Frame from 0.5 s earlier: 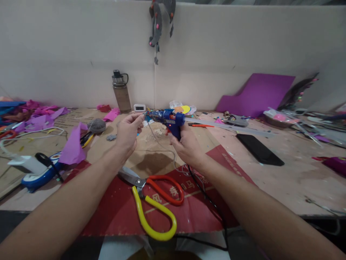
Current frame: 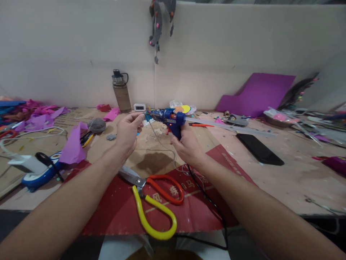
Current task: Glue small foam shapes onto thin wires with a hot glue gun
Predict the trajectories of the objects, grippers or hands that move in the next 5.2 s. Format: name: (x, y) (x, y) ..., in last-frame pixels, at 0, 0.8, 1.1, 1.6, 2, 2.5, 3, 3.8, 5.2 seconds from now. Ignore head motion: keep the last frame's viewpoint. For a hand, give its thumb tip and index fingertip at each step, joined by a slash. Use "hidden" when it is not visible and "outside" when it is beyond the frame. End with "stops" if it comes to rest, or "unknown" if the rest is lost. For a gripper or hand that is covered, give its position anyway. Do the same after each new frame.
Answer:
blue hot glue gun: (172, 118) (172, 118) (172, 119) (173, 118) (174, 118) (180, 114) (184, 136) (193, 134) hidden
teal foam star on thin wire: (148, 116) (147, 116) (147, 116) (147, 116) (147, 117) (149, 118) (156, 123) (160, 128) (164, 130)
left hand: (145, 115)/(144, 115) (145, 115)/(144, 115) (145, 115)/(144, 115) (144, 114)/(143, 115) (144, 114)/(143, 115) (147, 116)/(145, 118) (154, 122)/(152, 122) (159, 126)/(158, 126) (164, 128)/(164, 129)
right hand: (170, 133)/(167, 127) (169, 133)/(167, 125) (168, 133)/(166, 125) (169, 133)/(167, 126) (170, 131)/(167, 124) (175, 127)/(175, 122) (183, 126)/(187, 133) (163, 128)/(164, 129) (167, 127)/(169, 132)

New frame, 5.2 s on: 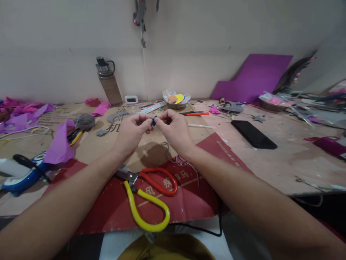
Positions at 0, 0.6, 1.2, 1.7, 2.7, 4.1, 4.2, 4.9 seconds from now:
teal foam star on thin wire: (154, 122) (155, 123) (151, 124) (153, 123) (153, 124) (157, 127) (157, 127) (157, 130)
left hand: (153, 120)/(153, 121) (154, 121)/(153, 119) (152, 120)/(149, 122) (155, 120)/(151, 121) (154, 120)/(153, 123) (158, 124)/(158, 122) (155, 119)/(155, 120) (158, 129)/(155, 128)
right hand: (156, 118)/(159, 123) (157, 118)/(159, 122) (154, 122)/(156, 117) (154, 120)/(156, 123) (157, 121)/(156, 120) (160, 124)/(161, 127) (161, 123)/(162, 127) (158, 125)/(161, 128)

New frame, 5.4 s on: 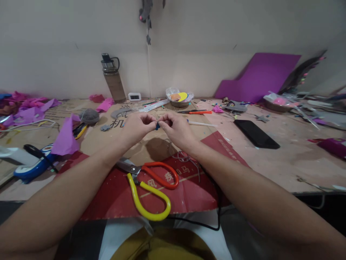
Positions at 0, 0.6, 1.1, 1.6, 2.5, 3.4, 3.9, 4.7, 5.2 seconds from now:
blue hot glue gun: hidden hidden hidden hidden (185, 122) (180, 111) (177, 105) (162, 105) (162, 105)
teal foam star on thin wire: (158, 126) (158, 126) (159, 128) (157, 128) (146, 114) (144, 109) stops
left hand: (157, 124)/(156, 126) (160, 122)/(158, 125) (158, 125)/(158, 125) (158, 121)/(157, 126) (144, 110)/(143, 112) (142, 105)/(139, 108) (139, 107)/(137, 110) (140, 107)/(138, 109) (140, 107)/(139, 107)
right hand: (160, 122)/(160, 124) (163, 121)/(163, 123) (162, 124)/(161, 125) (163, 123)/(161, 125) (156, 126)/(152, 128) unknown

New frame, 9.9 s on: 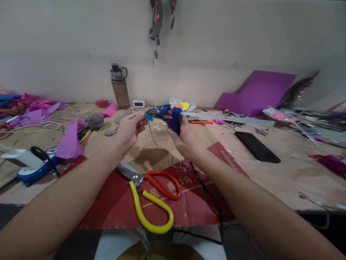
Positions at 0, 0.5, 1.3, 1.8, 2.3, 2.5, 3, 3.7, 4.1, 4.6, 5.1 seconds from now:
blue hot glue gun: (170, 115) (170, 115) (171, 114) (180, 123) (186, 127) (190, 130) hidden hidden hidden hidden hidden
teal foam star on thin wire: (149, 116) (149, 116) (147, 115) (153, 119) (159, 122) (160, 123) (163, 127) (163, 127) (164, 127) stops
left hand: (146, 114)/(145, 115) (146, 114)/(145, 115) (145, 113)/(143, 114) (151, 116)/(149, 118) (154, 123)/(155, 123) (155, 124)/(156, 124) (162, 124)/(161, 125) (164, 124)/(160, 126) stops
right hand: (169, 128)/(168, 114) (169, 128)/(168, 113) (169, 128)/(168, 113) (177, 130)/(180, 130) (166, 121)/(173, 122) (159, 126)/(167, 123) (165, 124)/(167, 127) (166, 124)/(168, 130) (166, 124)/(169, 130) (166, 123)/(169, 121) (167, 123)/(168, 128)

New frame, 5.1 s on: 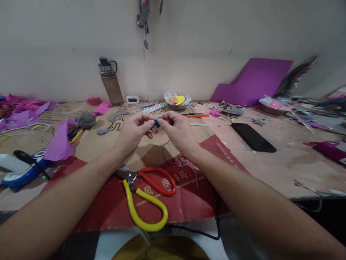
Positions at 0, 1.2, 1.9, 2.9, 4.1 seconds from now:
teal foam star on thin wire: (157, 123) (156, 129) (153, 116) (155, 115) (139, 107)
left hand: (156, 121)/(154, 122) (154, 130)/(154, 132) (151, 120)/(150, 121) (153, 120)/(150, 122) (139, 112)/(139, 113)
right hand: (158, 119)/(160, 123) (160, 126)/(157, 124) (158, 123)/(159, 127) (155, 122)/(159, 125) (149, 143)/(150, 150)

